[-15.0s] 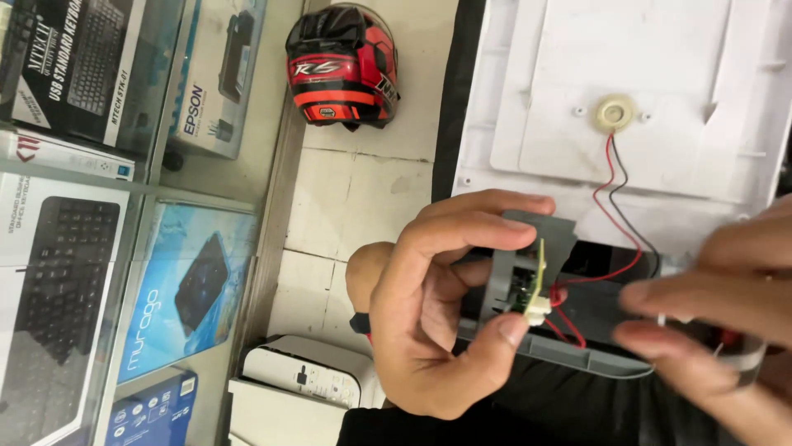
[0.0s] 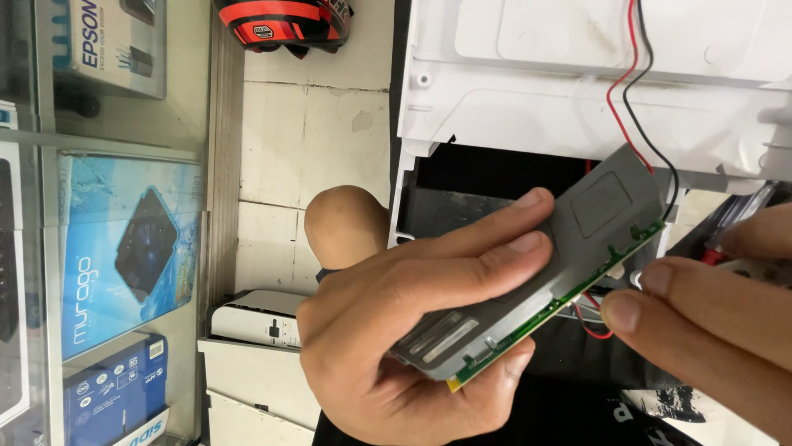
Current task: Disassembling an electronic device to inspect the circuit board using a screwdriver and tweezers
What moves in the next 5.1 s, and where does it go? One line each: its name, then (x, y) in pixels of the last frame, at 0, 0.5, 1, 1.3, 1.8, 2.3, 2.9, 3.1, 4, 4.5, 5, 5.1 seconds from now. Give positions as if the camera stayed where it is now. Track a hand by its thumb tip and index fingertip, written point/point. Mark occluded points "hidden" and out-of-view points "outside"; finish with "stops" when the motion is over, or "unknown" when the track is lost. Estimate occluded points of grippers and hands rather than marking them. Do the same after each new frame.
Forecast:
gray plastic panel with green circuit board: (544, 266) (535, 264) (534, 271) (512, 290) (480, 279) (484, 331) (503, 354) (497, 365) (523, 313) (523, 312) (539, 331) (542, 336)
curved metal tweezers: hidden hidden hidden hidden hidden hidden hidden outside (761, 391) (730, 363) (718, 403) (723, 404)
left hand: (533, 314)/(531, 249) (545, 313)/(516, 240) (530, 324)/(507, 249) (515, 333)/(497, 260) (454, 325)/(425, 272) (467, 307)/(428, 257) (480, 290)/(428, 247) (483, 308)/(425, 266) (528, 320)/(463, 300) (543, 344)/(487, 348) (536, 423)/(511, 374) (539, 437)/(515, 378)

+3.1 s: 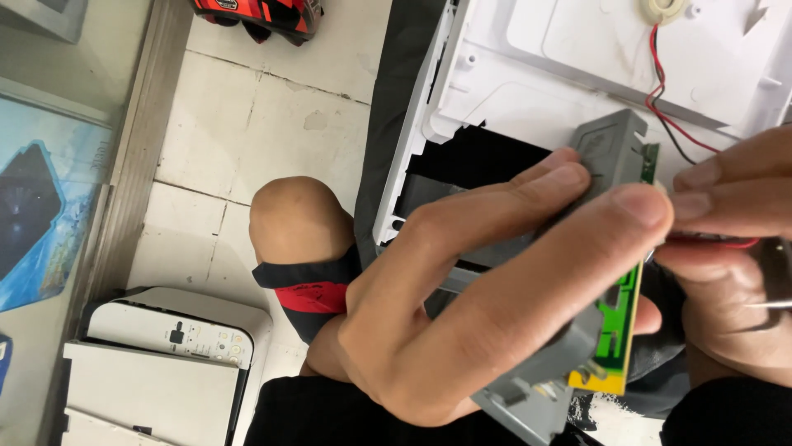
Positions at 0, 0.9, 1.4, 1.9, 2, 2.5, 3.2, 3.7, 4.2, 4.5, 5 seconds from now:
gray plastic panel with green circuit board: (600, 291) (637, 237) (632, 239) (678, 240) (684, 244) (684, 238) (681, 246) (658, 245) (662, 249) (662, 245) (646, 242)
curved metal tweezers: (775, 291) (782, 329) (752, 310) (741, 345) (746, 345) (751, 327) (758, 327) (736, 313) (759, 317) (736, 324) (734, 324)
left hand: (565, 248)/(544, 186) (610, 259)/(609, 209) (620, 283)/(632, 255) (664, 333)/(657, 278) (675, 341)/(659, 282) (665, 328)/(660, 272) (658, 323)/(652, 273) (640, 331)/(632, 270) (640, 338)/(632, 278) (635, 332)/(627, 271) (621, 328)/(615, 269)
right hand: (705, 237)/(673, 212) (648, 257)/(655, 220) (656, 278)/(677, 238) (664, 287)/(658, 269) (665, 291)/(660, 285) (673, 276)/(706, 263) (673, 279)/(669, 281) (643, 296)/(676, 270) (640, 303)/(678, 272) (630, 308)/(691, 295) (619, 303)/(663, 277)

